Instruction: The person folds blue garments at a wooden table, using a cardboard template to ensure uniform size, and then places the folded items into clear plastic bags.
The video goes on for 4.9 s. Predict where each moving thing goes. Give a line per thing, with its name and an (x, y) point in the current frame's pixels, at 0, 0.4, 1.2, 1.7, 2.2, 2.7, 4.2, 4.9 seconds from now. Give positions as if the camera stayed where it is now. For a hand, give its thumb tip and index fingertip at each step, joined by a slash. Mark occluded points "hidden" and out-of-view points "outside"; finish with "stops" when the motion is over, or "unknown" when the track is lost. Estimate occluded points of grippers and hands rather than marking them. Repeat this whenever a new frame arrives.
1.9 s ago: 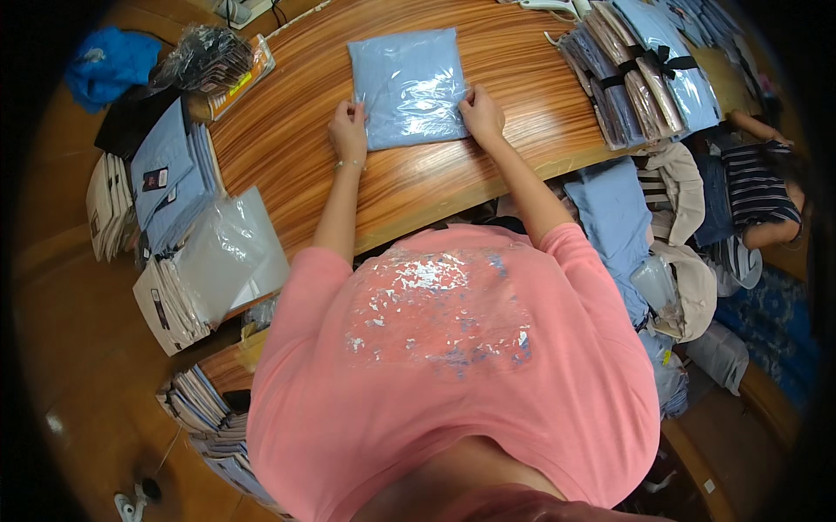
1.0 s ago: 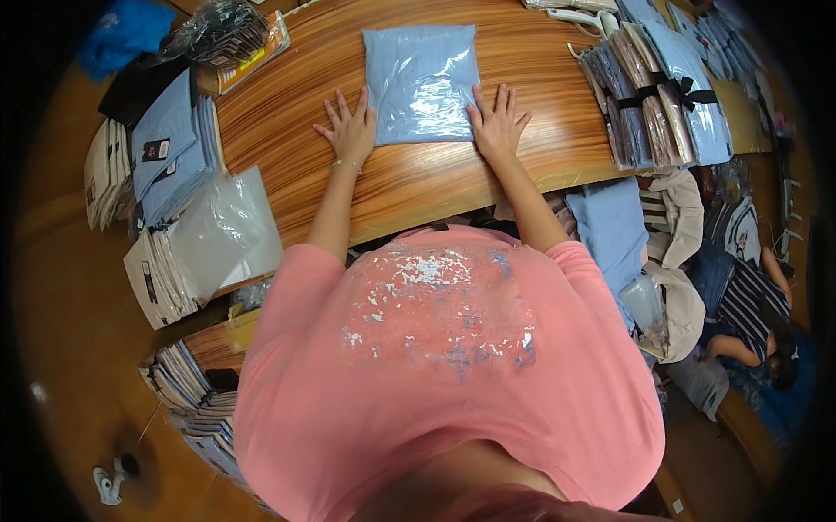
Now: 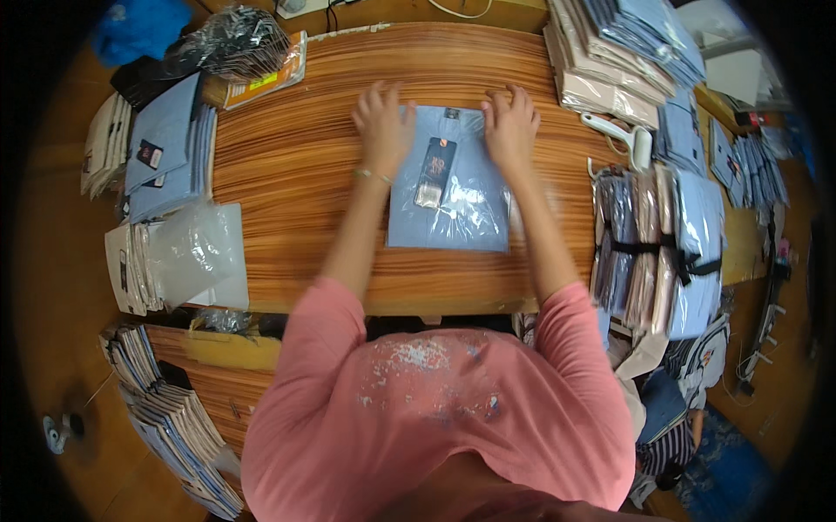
folded blue shirt in clear bag: (448, 179) (460, 172) (447, 178) (433, 235) (355, 205) stops
bundle of bagged blue shirts with dark tag: (162, 189) (162, 189) (162, 189) (162, 189) (162, 189) (162, 189) (142, 180) (154, 175)
left hand: (413, 101)/(397, 85) (455, 120)/(444, 101) (434, 118)/(418, 95) (369, 233)/(391, 219) (262, 210)/(234, 197) (155, 139)/(157, 140) (140, 179)/(150, 169) (163, 184)/(172, 180)
right hand: (485, 104)/(492, 92) (456, 121)/(464, 105) (467, 104)/(481, 82) (484, 204)/(468, 203) (431, 157)/(423, 155) (443, 153)/(443, 148) (482, 153)/(491, 149) (484, 156)/(494, 151)

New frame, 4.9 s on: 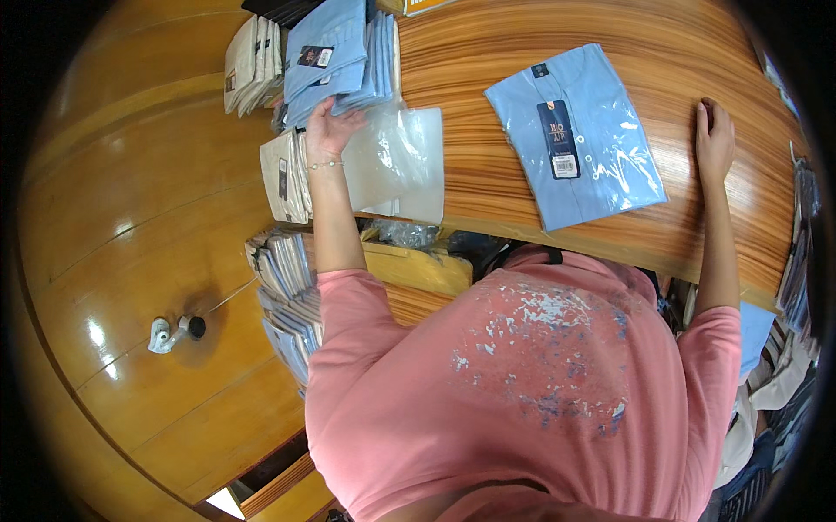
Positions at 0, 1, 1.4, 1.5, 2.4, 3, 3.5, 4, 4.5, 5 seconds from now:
folded blue shirt in clear bag: (576, 136) (576, 136) (576, 136) (576, 136) (589, 156) (561, 142) (567, 145) (565, 147) (438, 124) (462, 120)
bundle of bagged blue shirts with dark tag: (325, 42) (319, 53) (322, 45) (316, 45) (348, 20) (324, 37) (330, 32) (322, 41) (328, 34) (330, 40)
bundle of bagged blue shirts with dark tag: (317, 91) (314, 99) (311, 89) (300, 84) (327, 75) (313, 85) (320, 83) (315, 87) (310, 79) (321, 86)
left hand: (331, 97)/(341, 95) (327, 113)/(336, 107) (308, 97)/(320, 91) (292, 95)/(307, 86) (336, 71)/(367, 70) (312, 84)/(325, 82) (320, 82)/(335, 79) (310, 81)/(325, 74) (313, 67)/(322, 62) (319, 77)/(326, 74)
right hand: (701, 104)/(707, 102) (696, 101)/(703, 97) (697, 102)/(704, 100) (697, 101)/(704, 98) (629, 138)/(615, 136) (600, 104)/(586, 98) (607, 109)/(594, 101) (602, 121)/(592, 121) (496, 96)/(485, 95) (489, 110)/(480, 106)

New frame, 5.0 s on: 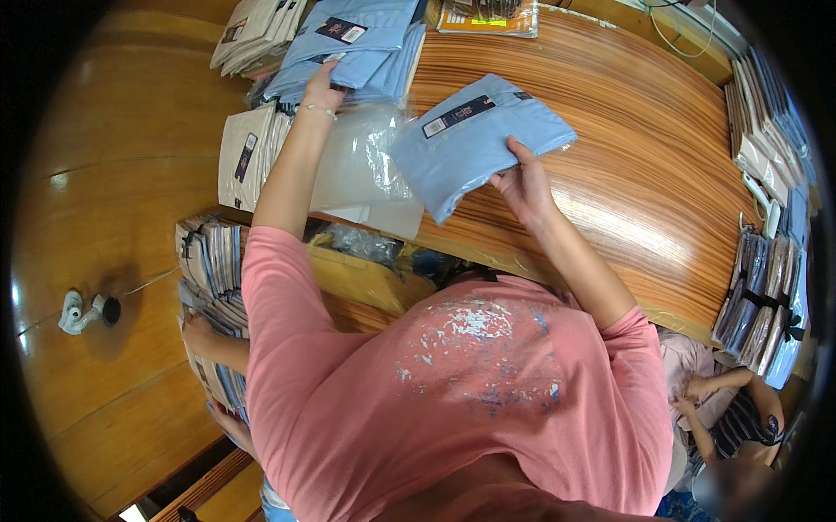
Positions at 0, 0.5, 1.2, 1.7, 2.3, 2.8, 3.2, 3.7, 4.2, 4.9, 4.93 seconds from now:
folded blue shirt in clear bag: (477, 141) (443, 132) (397, 57) (388, 72) hidden hidden hidden hidden hidden hidden hidden
bundle of bagged blue shirts with dark tag: (358, 23) (354, 23) outside (363, 12) (351, 16) (309, 12) (359, 19) stops
bundle of bagged blue shirts with dark tag: (325, 67) (323, 54) (339, 32) (327, 57) (318, 66) (306, 59) (343, 73) stops
left hand: (333, 55)/(336, 56) (316, 49)/(322, 49) (335, 27)/(346, 27) (315, 58)/(328, 56) (311, 69)/(314, 67) (315, 71)/(297, 67) (333, 64)/(346, 69) (285, 101)/(286, 117) (272, 88)/(279, 88) (411, 88)/(391, 66) (434, 92)/(415, 67)
right hand: (509, 139)/(495, 133) (476, 145)/(464, 142) (365, 56)/(349, 48) (338, 83)/(331, 84) (384, 23)/(389, 28) outside (399, 38)/(408, 38) (414, 38)/(420, 29) (384, 60)/(404, 54) (533, 208)/(525, 194) (544, 224)/(534, 208)

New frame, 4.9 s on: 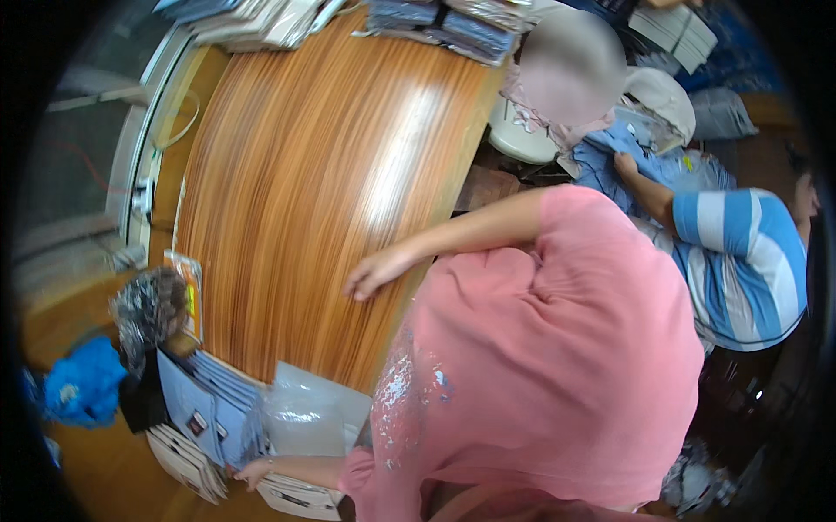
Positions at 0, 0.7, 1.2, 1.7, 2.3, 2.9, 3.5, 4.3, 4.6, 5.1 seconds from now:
pale pink striped garment: (562, 120) (562, 120) (562, 120) (543, 97) (520, 158) (515, 165) (488, 119) (483, 136) (482, 124) (479, 155)
left hand: (246, 380)/(228, 387) (332, 143)/(303, 141) (344, 139)/(313, 132) (527, 138)/(524, 132) (508, 165)/(492, 161) (460, 98)/(447, 90) (418, 89)/(411, 92) (434, 91)/(420, 97) (425, 99)/(409, 99) (448, 92)/(440, 88)
right hand: (354, 303)/(345, 301) (793, 290)/(790, 279) (611, 118)/(609, 109) (566, 103)/(577, 97) (543, 155)/(519, 155) (510, 170)/(500, 177) (445, 81)/(441, 81) (515, 139)/(517, 128) (510, 118)/(506, 106) (504, 188)/(495, 185)

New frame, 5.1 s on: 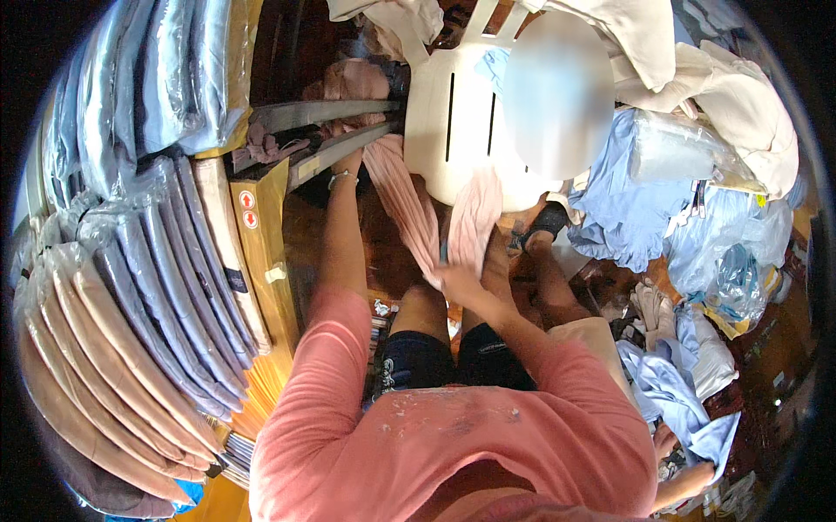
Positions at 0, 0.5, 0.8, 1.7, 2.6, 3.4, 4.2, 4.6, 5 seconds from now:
pale pink striped garment: (418, 222) (401, 232) (363, 168) (375, 147) stops
loose blue button shirt with hang tag: (627, 202) (627, 202) (627, 202) (642, 187) (654, 214) (651, 201) (652, 198) (653, 192) (668, 196)
left hand: (356, 131)/(347, 124) (354, 193)/(363, 197) (341, 209)/(355, 208) (432, 267)/(419, 230) (447, 277)/(447, 251) (460, 279)/(460, 258) (597, 146)/(579, 138) (616, 154)/(588, 137) (634, 199)/(644, 174)
right hand: (446, 281)/(435, 274) (390, 265)/(383, 258) (288, 163)/(287, 150) (591, 173)/(585, 176) (738, 198)/(723, 194) (606, 264)/(596, 256) (654, 267)/(655, 277) (631, 241)/(628, 244) (691, 221)/(694, 220)

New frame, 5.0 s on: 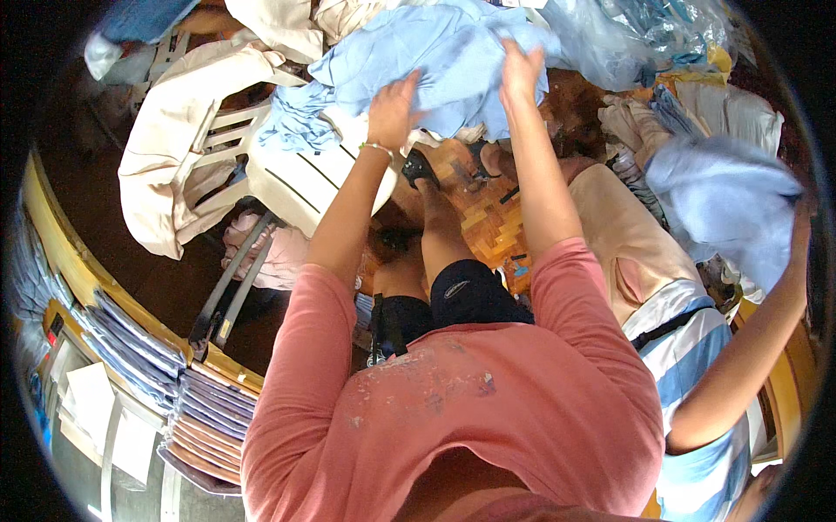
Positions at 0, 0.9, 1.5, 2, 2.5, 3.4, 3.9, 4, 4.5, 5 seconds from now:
loose blue button shirt with hang tag: (438, 63) (449, 45) (299, 511) outside (351, 457) (341, 435) (346, 436) (349, 444) (356, 480) (355, 481)
left hand: (424, 101)/(405, 75) (204, 55)/(232, 47) outside outside (398, 468)/(393, 465) (334, 450)/(332, 449) (337, 451)/(334, 450) (337, 454)/(335, 453) (336, 489)/(334, 489) (366, 479)/(361, 477)
right hand: (497, 42)/(511, 32) (485, 89)/(507, 80) (152, 185)/(117, 103) (223, 520)/(214, 512) (292, 436)/(285, 433) (319, 427)/(314, 420) (321, 426)/(317, 420) (320, 438)/(319, 434) (340, 481)/(329, 477) (353, 477)/(347, 475)

